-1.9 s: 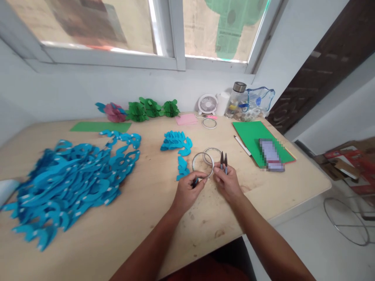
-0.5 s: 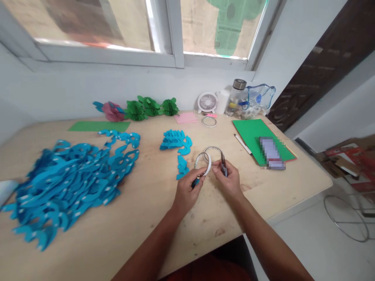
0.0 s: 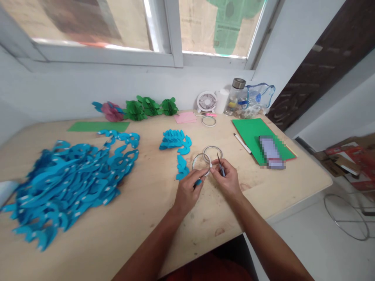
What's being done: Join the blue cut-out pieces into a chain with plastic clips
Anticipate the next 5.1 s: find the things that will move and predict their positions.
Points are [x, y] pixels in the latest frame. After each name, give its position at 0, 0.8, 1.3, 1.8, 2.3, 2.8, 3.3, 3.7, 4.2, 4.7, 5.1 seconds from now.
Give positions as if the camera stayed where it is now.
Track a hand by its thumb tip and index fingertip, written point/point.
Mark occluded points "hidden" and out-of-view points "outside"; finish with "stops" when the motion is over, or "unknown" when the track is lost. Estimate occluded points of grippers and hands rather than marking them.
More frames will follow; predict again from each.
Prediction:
white double-sided tape roll: [201, 165] [201, 164] [203, 166] [204, 168] [206, 167] [205, 166] [207, 168] [208, 169] [209, 169] [204, 167] [201, 166]
small black thread snips: [221, 165] [220, 165] [217, 167] [215, 170] [221, 167] [221, 162] [226, 163] [228, 161] [230, 160] [238, 158] [216, 166]
left hand: [204, 179]/[210, 172] [202, 176]/[205, 167] [203, 177]/[208, 168] [205, 178]/[209, 172] [204, 178]/[210, 169] [202, 178]/[209, 168] [204, 180]/[211, 169] [204, 181]/[212, 169] [206, 181]/[212, 170] [200, 178]/[206, 168] [198, 176]/[202, 166]
right hand: [211, 170]/[212, 165] [210, 169]/[211, 167] [209, 172]/[208, 171] [214, 174]/[209, 168] [217, 172]/[215, 164] [215, 166]/[213, 168] [214, 168]/[216, 167] [216, 167]/[217, 167] [218, 165]/[220, 168] [225, 160]/[228, 163] [218, 163]/[210, 171]

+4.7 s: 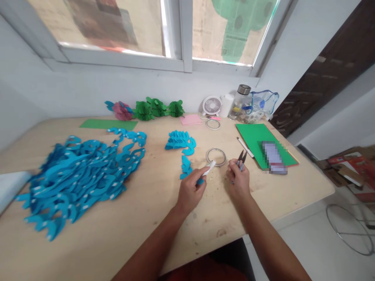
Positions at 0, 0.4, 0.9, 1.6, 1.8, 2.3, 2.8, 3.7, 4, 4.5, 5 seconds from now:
small black thread snips: [241, 161] [220, 168] [217, 173] [216, 169] [216, 169] [215, 169] [215, 170] [215, 170] [214, 172] [216, 170] [222, 170]
right hand: [229, 162]/[231, 166] [222, 164]/[213, 173] [217, 169]/[209, 179] [215, 170]/[212, 179] [215, 170]/[213, 179] [214, 171]/[211, 178] [213, 172]/[212, 179] [211, 174]/[210, 179] [211, 174]/[210, 179] [212, 173]/[209, 175] [213, 174]/[213, 172]

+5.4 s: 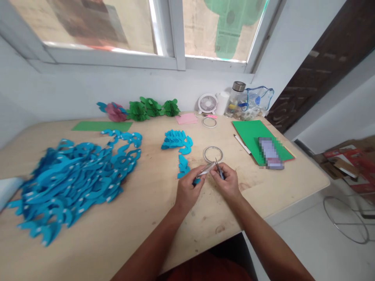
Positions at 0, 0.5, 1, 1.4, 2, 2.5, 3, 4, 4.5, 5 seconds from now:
white double-sided tape roll: [207, 169] [206, 166] [205, 166] [203, 167] [202, 167] [203, 168] [202, 169] [200, 166] stops
small black thread snips: [219, 169] [223, 167] [221, 165] [213, 166] [213, 166] [212, 168] [212, 168] [210, 171] [211, 170] [216, 167]
left hand: [205, 176]/[207, 168] [206, 177]/[210, 169] [203, 175]/[206, 166] [202, 174]/[205, 165] [200, 174]/[202, 166] [203, 176]/[205, 167] [203, 177]/[205, 168] [199, 174]/[200, 164] stops
right hand: [211, 172]/[212, 175] [214, 169]/[214, 171] [214, 166]/[213, 161] [213, 168]/[208, 171] [212, 169]/[206, 171] [210, 172]/[204, 173] [210, 172]/[203, 170] [207, 174]/[203, 173] [208, 173]/[204, 173] [213, 168]/[210, 170]

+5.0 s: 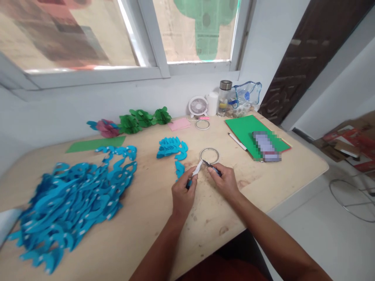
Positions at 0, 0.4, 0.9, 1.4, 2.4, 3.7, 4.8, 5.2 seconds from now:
white double-sided tape roll: [197, 168] [198, 157] [208, 160] stops
small black thread snips: [212, 168] [216, 163] [212, 168] [206, 172] [201, 176] stops
curved blue cut-out piece: [189, 183] [193, 170] [189, 178] [193, 182] [183, 178] [187, 179] [189, 181] [193, 182]
left hand: [196, 177]/[196, 169] [200, 164]/[198, 157] [197, 172]/[197, 167] [199, 175]/[201, 175] [191, 172]/[192, 171] [194, 173]/[189, 166] [195, 175]/[193, 166] [196, 177]/[198, 165]
right hand: [209, 170]/[207, 171] [211, 169]/[212, 166] [208, 172]/[210, 167] [204, 176]/[207, 170] [200, 182]/[204, 175] stops

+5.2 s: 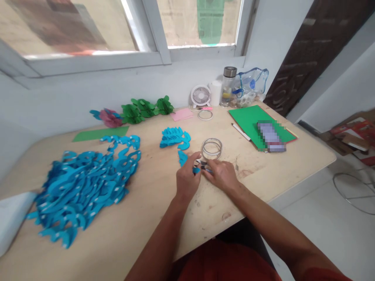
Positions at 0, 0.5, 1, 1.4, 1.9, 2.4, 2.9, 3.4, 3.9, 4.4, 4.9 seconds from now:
small black thread snips: [206, 166] [205, 167] [207, 161] [212, 157] [208, 154] stops
curved blue cut-out piece: [196, 170] [198, 170] [192, 181] [193, 182] [196, 184] [199, 186] [197, 184] [198, 185] [192, 169] [201, 171] [202, 171]
left hand: [199, 165]/[201, 153] [197, 169]/[202, 153] [197, 160]/[187, 149] [194, 160]/[188, 150] [199, 162]/[192, 151] [203, 163]/[195, 152] [204, 163]/[193, 152] [202, 163]/[191, 152] [202, 163]/[191, 150] [209, 169]/[198, 149] [211, 171]/[200, 149]
right hand: [203, 171]/[207, 166] [202, 172]/[207, 169] [207, 166]/[211, 163] [215, 160]/[217, 158] [209, 163]/[206, 163] [208, 165]/[207, 165] [207, 167]/[206, 168] [207, 168]/[207, 168] [208, 165]/[206, 164] [205, 169]/[202, 159] [206, 167]/[203, 159]

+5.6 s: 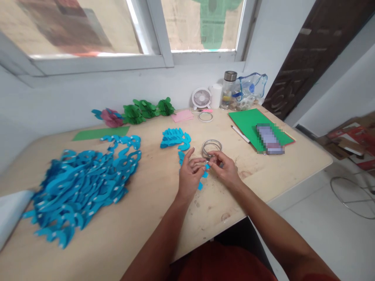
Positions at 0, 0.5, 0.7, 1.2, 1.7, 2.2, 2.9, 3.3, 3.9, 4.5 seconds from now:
curved blue cut-out piece: [204, 176] [202, 170] [204, 168] [204, 169] [201, 166] [202, 167] [202, 167] [201, 167] [200, 175] [210, 179]
left hand: [207, 167]/[194, 149] [202, 166]/[192, 148] [203, 166]/[192, 149] [203, 166]/[193, 149] [199, 166]/[194, 149] [201, 167]/[202, 152] [203, 167]/[203, 152] [200, 168]/[201, 151] [205, 166]/[198, 150] [212, 170]/[200, 151]
right hand: [209, 163]/[207, 155] [209, 163]/[208, 158] [208, 164]/[207, 162] [207, 166]/[208, 166] [210, 165]/[210, 166] [210, 167]/[210, 167] [211, 168]/[209, 169] [210, 167]/[210, 168] [210, 159]/[213, 162] [213, 159]/[214, 161]

